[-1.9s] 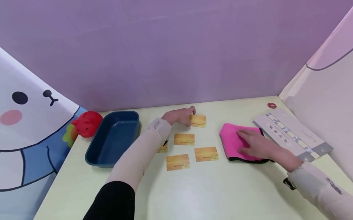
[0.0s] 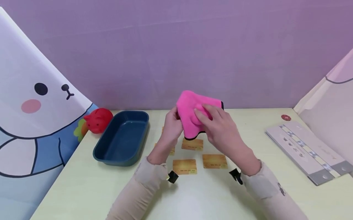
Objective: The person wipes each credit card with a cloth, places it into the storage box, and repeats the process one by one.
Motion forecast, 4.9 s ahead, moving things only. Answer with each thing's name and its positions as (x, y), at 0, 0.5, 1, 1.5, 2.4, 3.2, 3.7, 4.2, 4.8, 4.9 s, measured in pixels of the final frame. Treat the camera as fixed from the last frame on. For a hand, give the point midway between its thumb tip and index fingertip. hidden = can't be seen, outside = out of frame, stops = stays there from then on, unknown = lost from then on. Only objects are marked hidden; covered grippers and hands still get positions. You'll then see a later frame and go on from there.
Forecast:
pink cloth with black trim: (195, 112) (216, 101) (202, 105) (192, 113) (207, 106) (234, 92) (229, 95) (212, 103) (200, 115) (203, 113)
gold credit card: (198, 109) (195, 108) (187, 107) (189, 108) (193, 111) (194, 107) (191, 107) (195, 114) stops
left hand: (186, 112) (187, 105) (188, 107) (186, 113) (193, 111) (186, 107) (183, 113) (189, 111) (192, 116) (193, 116)
right hand: (198, 118) (223, 104) (211, 110) (193, 122) (214, 111) (245, 97) (238, 98) (218, 108) (206, 121) (208, 119)

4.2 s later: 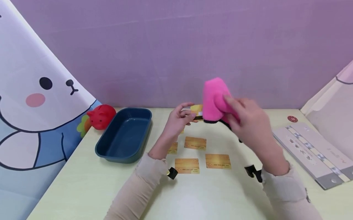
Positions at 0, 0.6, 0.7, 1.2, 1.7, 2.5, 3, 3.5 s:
pink cloth with black trim: (217, 101) (205, 113) (208, 112) (223, 105) (228, 98) (200, 115) (207, 112) (218, 107)
right hand: (224, 106) (210, 119) (213, 117) (232, 108) (237, 102) (208, 120) (213, 117) (226, 111)

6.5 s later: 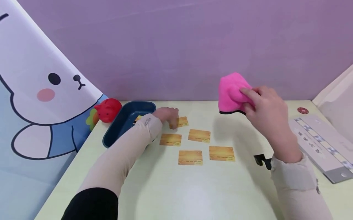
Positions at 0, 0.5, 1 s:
gold credit card: (180, 122) (179, 119) (190, 95)
left hand: (174, 122) (176, 119) (181, 93)

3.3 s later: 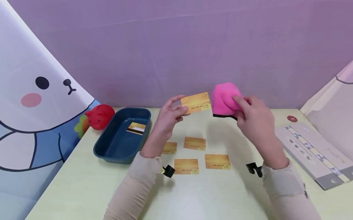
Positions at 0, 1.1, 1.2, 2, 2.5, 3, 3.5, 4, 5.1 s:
pink cloth with black trim: (226, 100) (198, 111) (200, 111) (224, 103) (224, 100) (227, 99) (228, 94) (200, 110) (232, 99)
left hand: (185, 102) (191, 108) (192, 110) (188, 104) (189, 103) (189, 107) (188, 104) (191, 110) (190, 105)
right hand: (236, 104) (204, 118) (205, 118) (233, 106) (235, 104) (238, 102) (238, 98) (210, 114) (243, 101)

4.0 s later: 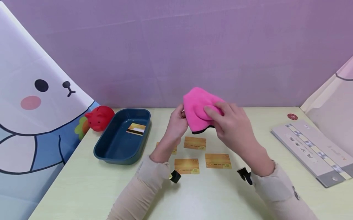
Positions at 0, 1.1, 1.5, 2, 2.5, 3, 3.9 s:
pink cloth with black trim: (200, 109) (232, 98) (226, 94) (199, 110) (202, 109) (219, 104) hidden
left hand: (190, 110) (190, 105) (188, 103) (190, 110) (192, 112) (190, 105) unknown
right hand: (209, 114) (243, 100) (237, 98) (206, 116) (209, 115) (229, 107) unknown

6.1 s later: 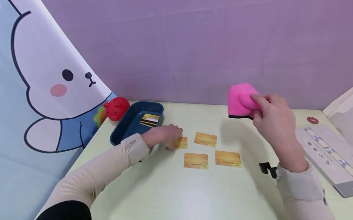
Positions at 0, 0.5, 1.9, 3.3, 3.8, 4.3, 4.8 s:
pink cloth with black trim: (243, 101) (243, 100) (218, 103) (243, 94) (211, 108) (212, 107) (228, 102)
gold credit card: (178, 143) (181, 138) hidden (214, 107) (213, 107) stops
left hand: (176, 143) (178, 136) (206, 109) (204, 103) (204, 106) (203, 108) (204, 102)
right hand: (256, 103) (257, 102) (229, 105) (254, 98) (219, 112) (218, 113) (238, 106)

